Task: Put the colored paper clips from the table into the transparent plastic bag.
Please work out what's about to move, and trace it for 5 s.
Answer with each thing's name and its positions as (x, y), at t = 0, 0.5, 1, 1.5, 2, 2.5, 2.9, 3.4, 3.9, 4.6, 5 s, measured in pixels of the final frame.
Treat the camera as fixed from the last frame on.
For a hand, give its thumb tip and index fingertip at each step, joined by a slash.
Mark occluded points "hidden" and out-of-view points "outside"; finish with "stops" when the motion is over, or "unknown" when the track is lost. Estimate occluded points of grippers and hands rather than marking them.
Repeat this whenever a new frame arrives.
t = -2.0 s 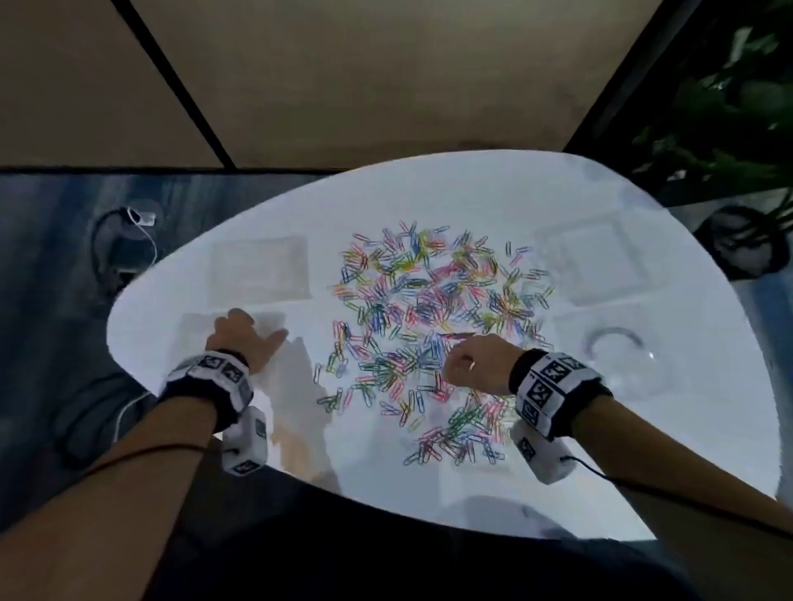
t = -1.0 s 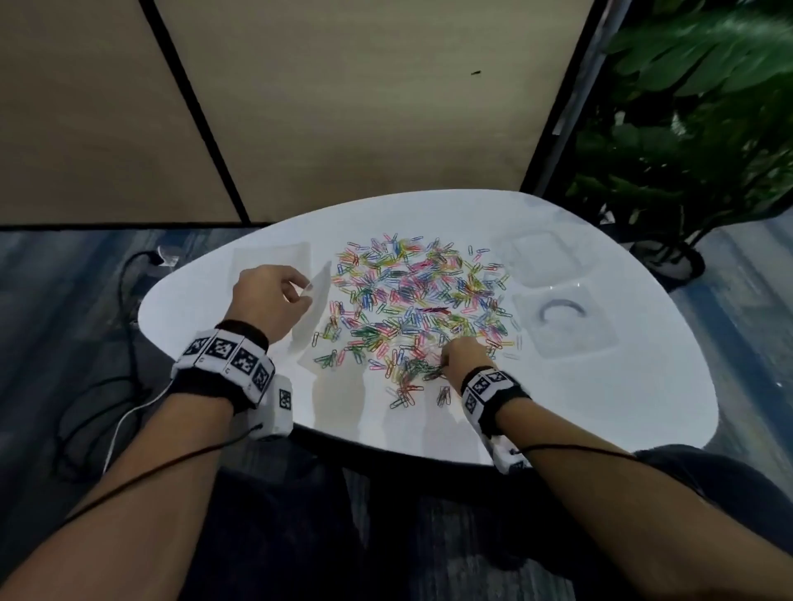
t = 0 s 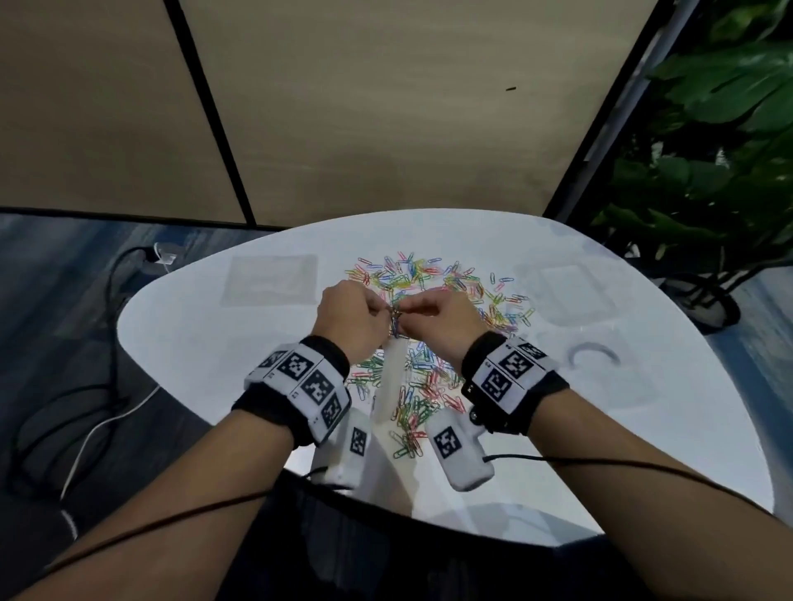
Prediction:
transparent plastic bag: (390, 372) (376, 351) (408, 334) (372, 323) (377, 334) (401, 368) (397, 367) (370, 342) (341, 361) (355, 357) (380, 368)
left hand: (383, 308)/(389, 314) (386, 294)/(391, 298) (385, 298)/(389, 305) (364, 286)/(370, 298) (367, 298)/(374, 310) (391, 307)/(401, 314) (391, 307)/(405, 312) (351, 296)/(364, 309) (331, 308)/(341, 320) (357, 312)/(364, 325) (365, 311)/(377, 318)
right hand: (400, 322)/(396, 312) (406, 320)/(389, 315) (426, 300)/(416, 298) (423, 438)/(422, 385) (433, 383)/(432, 380) (411, 315)/(409, 316) (412, 318)/(401, 328) (436, 367)/(439, 349) (404, 431)/(423, 383) (418, 314)/(415, 312) (387, 325)/(380, 324)

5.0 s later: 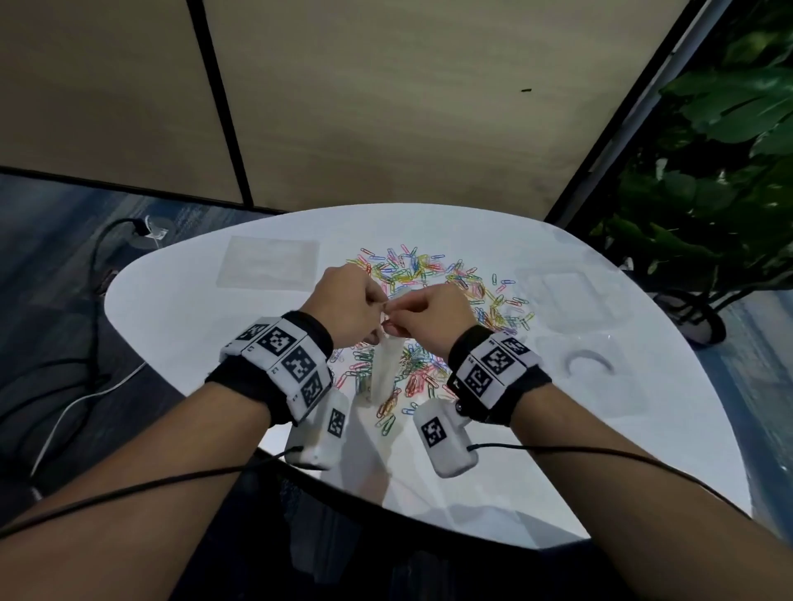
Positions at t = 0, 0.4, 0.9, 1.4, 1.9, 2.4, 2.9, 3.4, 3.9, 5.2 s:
transparent plastic bag: (385, 362) (365, 337) (353, 340) (358, 338) (373, 354) (376, 354) (367, 340) (367, 341) (372, 358) (396, 342)
left hand: (372, 302)/(384, 310) (357, 293)/(365, 306) (348, 294)/(354, 307) (353, 294)/(363, 307) (378, 299)/(386, 312) (375, 298)/(382, 312) (360, 294)/(369, 307) (360, 295)/(371, 305) (380, 302)/(385, 313) (396, 315)/(405, 317)
right hand: (394, 319)/(387, 317) (429, 362)/(436, 333) (415, 378)/(409, 344) (442, 332)/(443, 332) (401, 326)/(396, 314) (407, 320)/(391, 316) (410, 392)/(416, 352) (427, 354)/(433, 355) (403, 311)/(402, 318) (477, 399)/(476, 357)

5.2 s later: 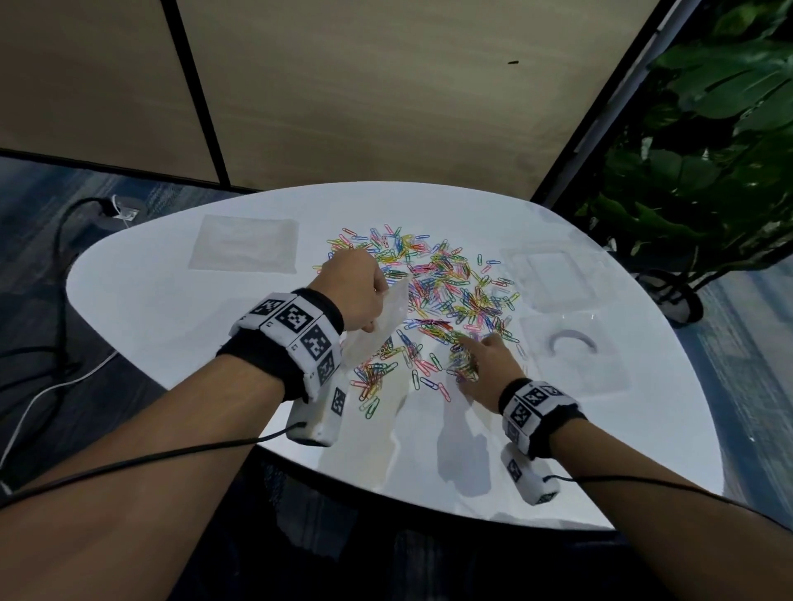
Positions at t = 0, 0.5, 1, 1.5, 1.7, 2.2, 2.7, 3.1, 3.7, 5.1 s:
transparent plastic bag: (378, 325) (373, 327) (372, 335) (369, 339) (364, 339) (359, 336) (362, 323) (346, 320) (351, 323) (254, 313)
left hand: (378, 297)/(387, 298) (372, 296)/(380, 299) (380, 289)/(388, 300) (370, 289)/(383, 302) (367, 287)/(381, 297) (362, 284)/(374, 290) (352, 285)/(360, 294) (333, 279)/(345, 287) (341, 280)/(349, 288) (241, 280)/(258, 287)
right hand: (461, 380)/(460, 339) (463, 337)/(466, 338) (407, 293)/(405, 294) (388, 308)/(384, 305) (388, 304)/(380, 307) (395, 304)/(376, 296) (413, 379)/(421, 341) (373, 368)/(386, 332) (422, 324)/(424, 326) (376, 328)/(377, 328)

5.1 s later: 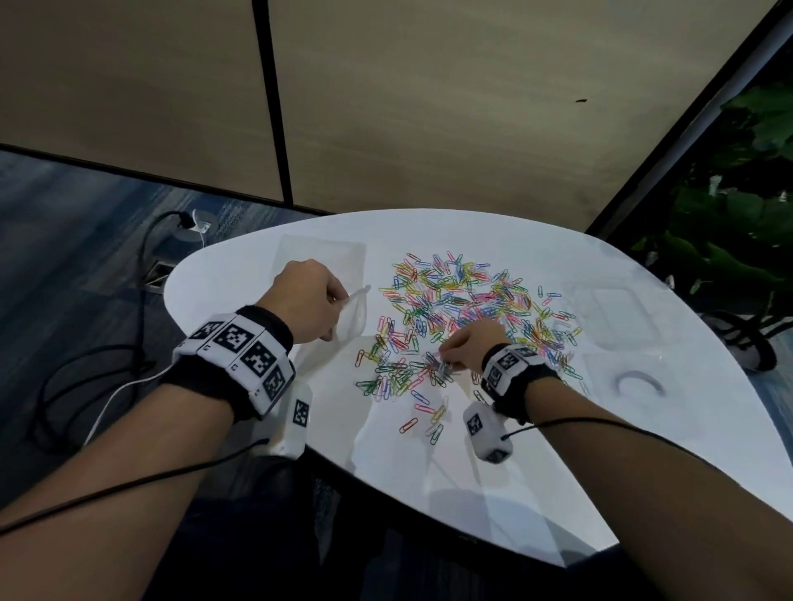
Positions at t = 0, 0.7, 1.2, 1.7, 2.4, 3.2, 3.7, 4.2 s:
transparent plastic bag: (338, 332) (349, 354) (335, 323) (329, 324) (339, 327) (336, 352) (341, 331) (354, 332)
left hand: (330, 300)/(344, 308) (351, 302)/(367, 306) (320, 283)/(331, 290) (311, 284)/(323, 287) (327, 293)/(344, 300) (340, 303)/(358, 308) (329, 298)/(341, 302) (339, 305)/(355, 312)
right hand: (442, 354)/(442, 353) (373, 317)/(367, 308) (398, 298)/(378, 296) (375, 389)/(361, 366) (399, 278)/(400, 271) (360, 321)/(358, 330) (370, 400)/(358, 367) (440, 391)/(413, 365)

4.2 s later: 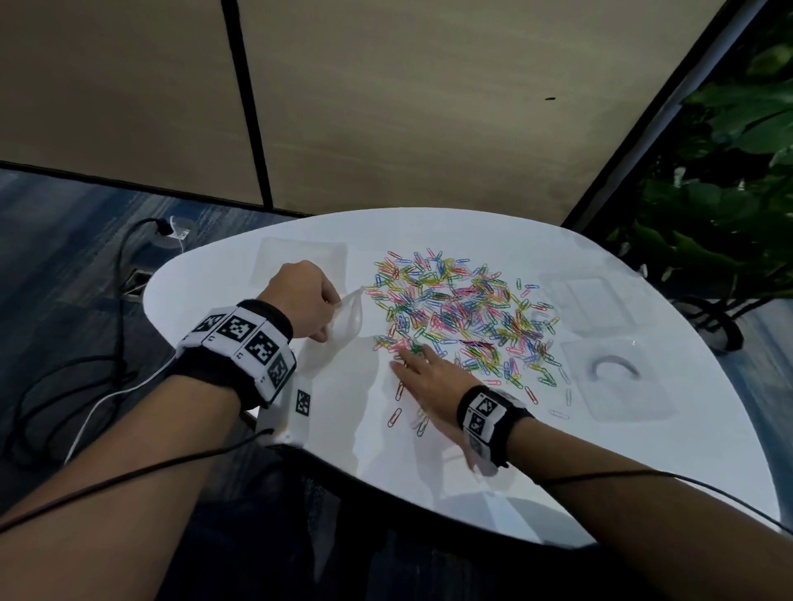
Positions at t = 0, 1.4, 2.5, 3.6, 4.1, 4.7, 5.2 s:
transparent plastic bag: (337, 330) (348, 329) (378, 347) (367, 335) (382, 339) (395, 349) (407, 361)
left hand: (321, 304)/(337, 310) (333, 313)/(347, 312) (377, 313)/(389, 319) (353, 307)/(365, 305) (373, 310)/(384, 310) (394, 317)/(408, 327) (423, 319)/(432, 332)
right hand: (425, 385)/(398, 360) (396, 450)/(367, 406) (432, 312)/(431, 306) (410, 404)/(397, 374) (465, 378)/(448, 362) (461, 312)/(457, 310) (434, 334)/(433, 339)

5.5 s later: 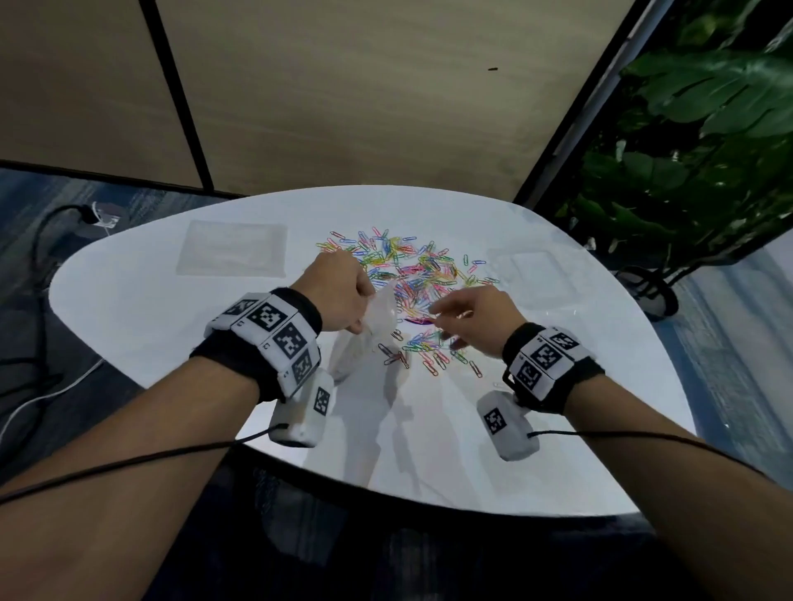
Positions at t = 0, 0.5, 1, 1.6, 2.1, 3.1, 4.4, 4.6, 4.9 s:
transparent plastic bag: (363, 335) (362, 335) (352, 330) (355, 331) (345, 341) (342, 330) (339, 339) (338, 331) (338, 330)
left hand: (358, 296)/(368, 307) (352, 301)/(368, 309) (334, 295)/(352, 306) (341, 296)/(359, 302) (345, 291)/(360, 302) (314, 289)/(333, 299) (322, 287)/(339, 298) (316, 287)/(332, 293) (315, 289)/(330, 293)
right hand: (438, 321)/(432, 312) (445, 388)/(460, 351) (428, 335)/(419, 339) (400, 274)/(393, 273) (370, 321)/(354, 314) (394, 336)/(420, 301) (365, 291)/(354, 289) (414, 352)/(434, 316) (399, 364)/(425, 331)

